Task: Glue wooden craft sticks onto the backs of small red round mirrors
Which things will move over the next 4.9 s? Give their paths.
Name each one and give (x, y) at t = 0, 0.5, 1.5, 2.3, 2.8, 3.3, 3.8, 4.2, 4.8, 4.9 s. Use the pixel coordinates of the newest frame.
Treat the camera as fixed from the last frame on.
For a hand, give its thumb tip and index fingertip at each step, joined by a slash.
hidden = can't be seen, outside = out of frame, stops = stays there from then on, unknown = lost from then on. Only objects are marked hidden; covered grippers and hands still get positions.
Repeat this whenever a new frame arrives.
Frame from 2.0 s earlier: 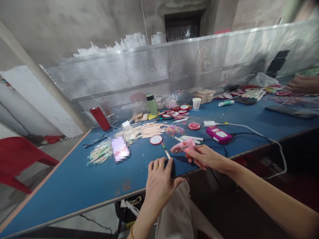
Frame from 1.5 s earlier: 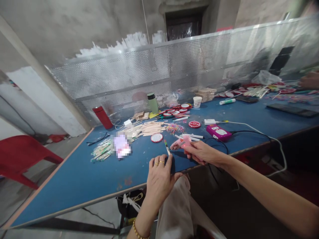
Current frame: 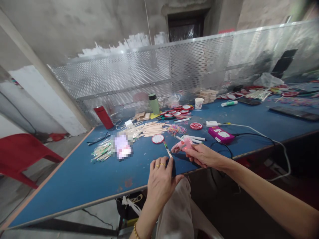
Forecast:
pink hot glue gun: (185, 145) (185, 145) (187, 145) (185, 144) (186, 145) (200, 116) (196, 123) (195, 127) (198, 128) (198, 128)
small red round mirror: (158, 139) (158, 139) (158, 139) (158, 139) (158, 139) (158, 139) (158, 139) (158, 139) (161, 140) (163, 143)
left hand: (181, 174)/(174, 158) (181, 175)/(174, 159) (182, 174)/(174, 159) (182, 175)/(174, 160) (183, 175)/(174, 160) (181, 174)/(173, 159) (157, 151)/(158, 145) (154, 142)/(154, 140) (156, 146)/(157, 148) (158, 148)/(159, 151)
right hand: (182, 148)/(190, 159) (183, 149)/(191, 160) (186, 151)/(192, 161) (182, 148)/(191, 159) (184, 148)/(192, 159) (199, 121)/(201, 125) (197, 125)/(199, 123) (194, 129)/(199, 127) (169, 133)/(170, 138) (166, 134)/(169, 140)

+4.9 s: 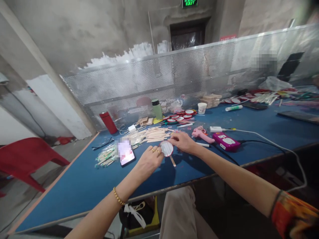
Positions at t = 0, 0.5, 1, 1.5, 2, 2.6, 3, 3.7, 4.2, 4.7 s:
small red round mirror: (166, 149) (175, 166) (172, 158) (174, 164) stops
left hand: (161, 155)/(162, 157) (166, 165)/(165, 168) (164, 158)/(165, 165) (164, 161)/(164, 170) (165, 162)/(165, 171) stops
right hand: (169, 140)/(172, 146) (177, 159)/(179, 163) (176, 151)/(176, 155) (177, 156)/(178, 159) (178, 156)/(180, 160) stops

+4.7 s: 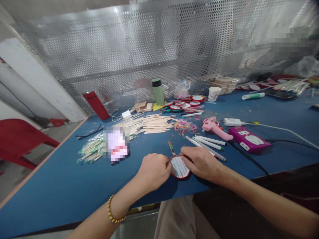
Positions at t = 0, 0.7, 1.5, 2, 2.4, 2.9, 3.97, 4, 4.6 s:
right hand: (183, 156)/(187, 162) (183, 155)/(187, 162) (184, 155)/(186, 162) (184, 156)/(185, 162) (183, 156)/(183, 161) (183, 156)/(180, 159) stops

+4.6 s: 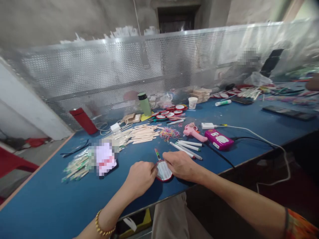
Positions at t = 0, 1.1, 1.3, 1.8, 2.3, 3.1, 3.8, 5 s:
green-handled cutting pliers: (158, 119) (158, 119) (158, 119) (158, 119) (158, 119) (158, 119) hidden (175, 130)
left hand: (153, 166)/(151, 176) (152, 167)/(151, 178) (153, 168)/(151, 178) (153, 163)/(150, 174) (127, 121)/(129, 123) (137, 117)/(139, 116) (138, 136)/(144, 130) (159, 137)/(161, 137)
right hand: (167, 161)/(165, 164) (166, 160)/(166, 163) (166, 160)/(166, 164) (168, 154)/(168, 159) (173, 150)/(170, 157) (170, 151)/(168, 157) unknown

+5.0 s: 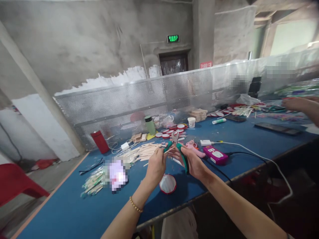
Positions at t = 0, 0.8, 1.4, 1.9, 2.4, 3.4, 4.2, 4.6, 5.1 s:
green-handled cutting pliers: (177, 146) (165, 145) (165, 150) (165, 150) (165, 150) (165, 158) stops
thin wooden stick: hidden (151, 139) hidden hidden (136, 166) (137, 170) (137, 173) stops
left hand: (165, 152)/(166, 153) (149, 145)/(151, 142) (154, 149)/(157, 144) (154, 149)/(157, 145) (155, 149)/(157, 145) (151, 157)/(155, 157) stops
right hand: (178, 147)/(171, 141) (168, 156)/(159, 141) (167, 159)/(159, 144) (167, 159)/(158, 144) (167, 160)/(158, 146) (161, 162)/(162, 162) stops

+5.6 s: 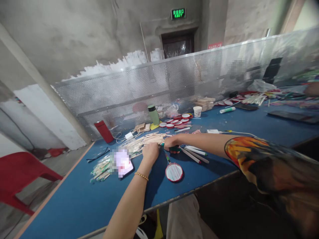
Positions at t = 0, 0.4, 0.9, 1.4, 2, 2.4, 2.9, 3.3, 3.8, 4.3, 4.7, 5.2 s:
pink hot glue gun: (197, 131) (197, 131) (197, 131) (197, 131) (197, 131) (197, 131) (197, 131) (197, 131) (197, 131) (197, 137) (194, 137) (195, 133)
green-handled cutting pliers: (168, 147) (169, 144) (170, 146) (162, 125) (165, 128) stops
short wooden stick piece: hidden hidden (164, 139) (158, 135) (159, 135) (167, 135) (177, 141) (172, 138) (165, 143) (169, 144) stops
left hand: (156, 147)/(158, 149) (150, 144)/(151, 145) (163, 140)/(163, 146) (160, 134)/(159, 134) (160, 135)/(156, 136) (169, 137)/(165, 136) (174, 144)/(177, 146) (172, 140)/(170, 140) (164, 145)/(165, 145) (165, 146)/(167, 148) (167, 146)/(169, 148) (168, 147)/(170, 150)
right hand: (168, 152)/(168, 153) (169, 150)/(169, 152) (175, 155)/(172, 150) (164, 132)/(163, 129) (155, 125)/(156, 126) (167, 136)/(169, 138) (179, 143)/(180, 147) (177, 139)/(180, 144) (187, 144)/(188, 147) (200, 137)/(202, 138) (200, 138)/(198, 138) (200, 135)/(202, 135)

